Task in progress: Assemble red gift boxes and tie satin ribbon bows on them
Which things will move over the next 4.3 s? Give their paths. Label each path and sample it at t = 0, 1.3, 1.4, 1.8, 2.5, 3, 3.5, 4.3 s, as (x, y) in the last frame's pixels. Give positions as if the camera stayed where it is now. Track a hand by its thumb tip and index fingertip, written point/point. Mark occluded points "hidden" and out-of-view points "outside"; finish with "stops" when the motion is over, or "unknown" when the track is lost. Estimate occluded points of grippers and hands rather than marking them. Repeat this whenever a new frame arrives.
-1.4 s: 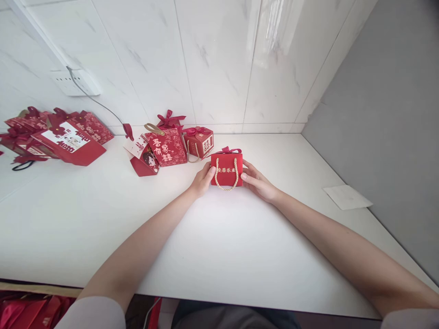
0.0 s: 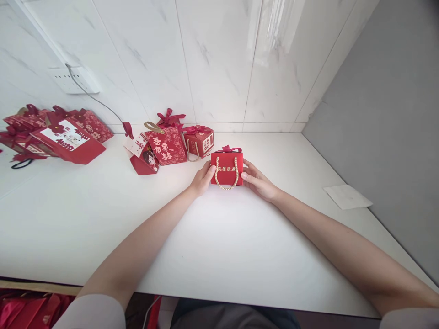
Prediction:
left hand: (214, 164)/(219, 161) (209, 161)/(224, 159) (210, 161)/(224, 159) (202, 156)/(222, 159) (210, 160)/(238, 178) (211, 162)/(237, 176) (210, 161)/(233, 171) (211, 159)/(223, 158)
right hand: (241, 173)/(237, 157) (236, 180)/(237, 157) (235, 183)/(238, 156) (235, 183)/(238, 159) (239, 182)/(242, 156) (239, 181)/(241, 158) (236, 187)/(239, 160) (233, 194)/(220, 186)

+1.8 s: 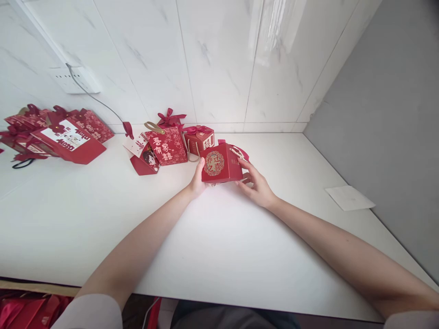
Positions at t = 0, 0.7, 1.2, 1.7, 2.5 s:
red gift box with gold rope handles and satin bow: (222, 164) (228, 170) (228, 171) (226, 170) (227, 176)
left hand: (203, 156)/(222, 160) (210, 160)/(239, 179) (212, 162)/(238, 177) (210, 162)/(234, 172) (211, 160)/(223, 159)
right hand: (236, 184)/(238, 159) (239, 183)/(243, 157) (240, 182)/(242, 159) (236, 188)/(240, 160) (234, 195)/(221, 186)

